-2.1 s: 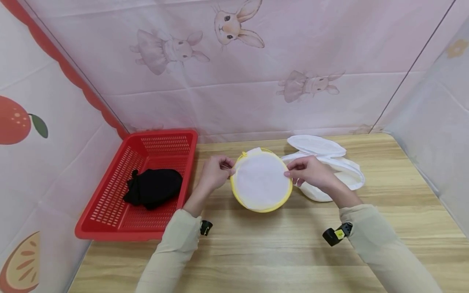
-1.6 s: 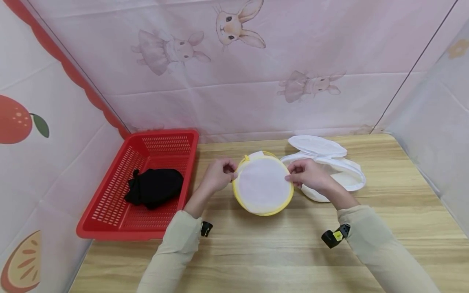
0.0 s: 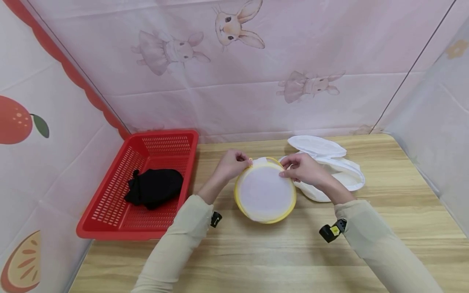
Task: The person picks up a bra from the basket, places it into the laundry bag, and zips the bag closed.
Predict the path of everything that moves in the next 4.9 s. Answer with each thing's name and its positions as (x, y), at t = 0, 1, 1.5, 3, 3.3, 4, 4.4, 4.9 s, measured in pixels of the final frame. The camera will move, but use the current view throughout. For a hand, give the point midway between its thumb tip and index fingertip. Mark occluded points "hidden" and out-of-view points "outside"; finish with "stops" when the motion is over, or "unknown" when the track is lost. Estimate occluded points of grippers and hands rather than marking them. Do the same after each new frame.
round mesh laundry bag with yellow zipper: (265, 191) (261, 191) (261, 188) (256, 191) (256, 192) (258, 188) stops
left hand: (247, 163) (237, 163) (230, 160) (244, 153) (242, 155) (227, 157) (226, 151) (235, 153)

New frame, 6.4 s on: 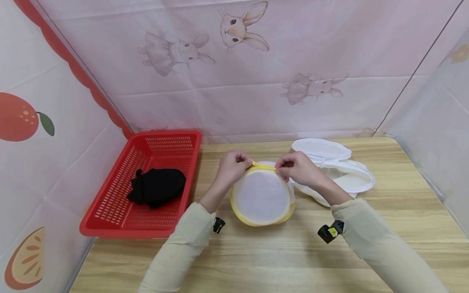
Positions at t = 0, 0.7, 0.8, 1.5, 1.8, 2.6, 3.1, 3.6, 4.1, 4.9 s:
round mesh laundry bag with yellow zipper: (262, 195) (262, 187) (262, 185) (260, 183) (259, 185) (262, 189) (264, 192) (264, 192) (266, 188) (263, 183)
left hand: (247, 162) (231, 161) (227, 159) (229, 156) (231, 156) (244, 156) (248, 158) (245, 159) (234, 158) (228, 155)
right hand: (273, 171) (282, 166) (283, 165) (285, 173) (280, 173) (270, 171) (273, 172) (275, 171) (279, 167) (282, 167)

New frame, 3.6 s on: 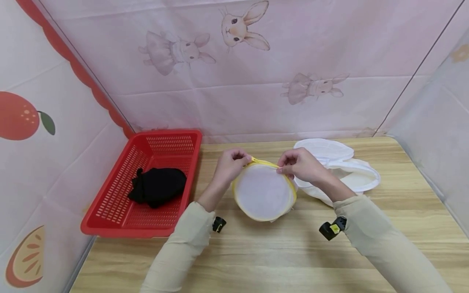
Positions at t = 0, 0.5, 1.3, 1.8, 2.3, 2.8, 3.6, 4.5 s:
round mesh laundry bag with yellow zipper: (265, 191) (267, 187) (263, 182) (265, 181) (267, 184) (268, 190) (267, 185) (268, 182)
left hand: (246, 159) (234, 158) (228, 154) (233, 154) (241, 154) (248, 154) (241, 154) (237, 154)
right hand: (275, 171) (280, 166) (283, 167) (283, 168) (277, 163) (275, 164) (278, 159) (287, 166)

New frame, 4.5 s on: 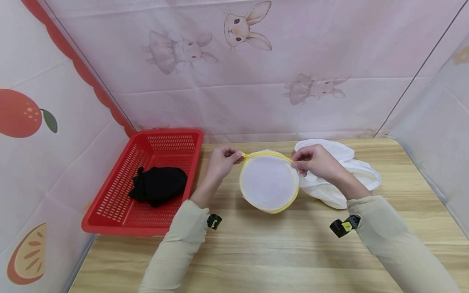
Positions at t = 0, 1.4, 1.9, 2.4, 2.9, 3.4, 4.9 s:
left hand: (238, 153) (257, 152) (251, 153) (237, 153) (235, 151) (242, 152) (250, 157)
right hand: (288, 165) (275, 163) (277, 160) (284, 159) (284, 163) (275, 167) (274, 164)

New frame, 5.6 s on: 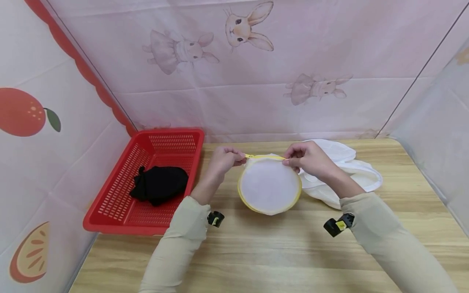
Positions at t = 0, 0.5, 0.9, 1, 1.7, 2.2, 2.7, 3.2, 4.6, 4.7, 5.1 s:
round mesh laundry bag with yellow zipper: (269, 185) (266, 184) (268, 179) (269, 177) (273, 176) stops
left hand: (241, 156) (241, 154) (239, 160) (239, 163) (244, 173) (246, 175) (246, 176) (245, 175) (242, 171) (240, 170) (241, 175)
right hand: (279, 162) (277, 163) (284, 160) (287, 159) (295, 166) (295, 172) (295, 173) (299, 171) (305, 166) (309, 165) (319, 168)

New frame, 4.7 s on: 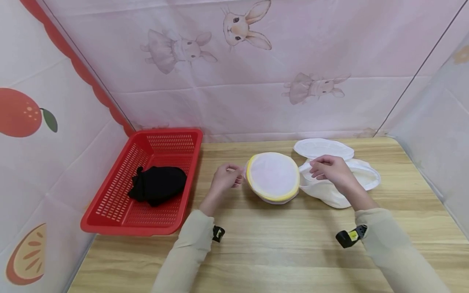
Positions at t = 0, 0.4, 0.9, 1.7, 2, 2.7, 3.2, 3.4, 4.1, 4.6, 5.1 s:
round mesh laundry bag with yellow zipper: (273, 177) (273, 177) (273, 177) (248, 167) stops
left hand: (238, 169) (240, 175) (248, 180) (222, 172) (220, 170) (205, 157) (167, 153) (154, 158) (142, 166) (141, 169) (144, 173)
right hand: (307, 164) (317, 167) (315, 173) (307, 178) (306, 179) (317, 172) (350, 164) (366, 167) (384, 187) (381, 186) (380, 182)

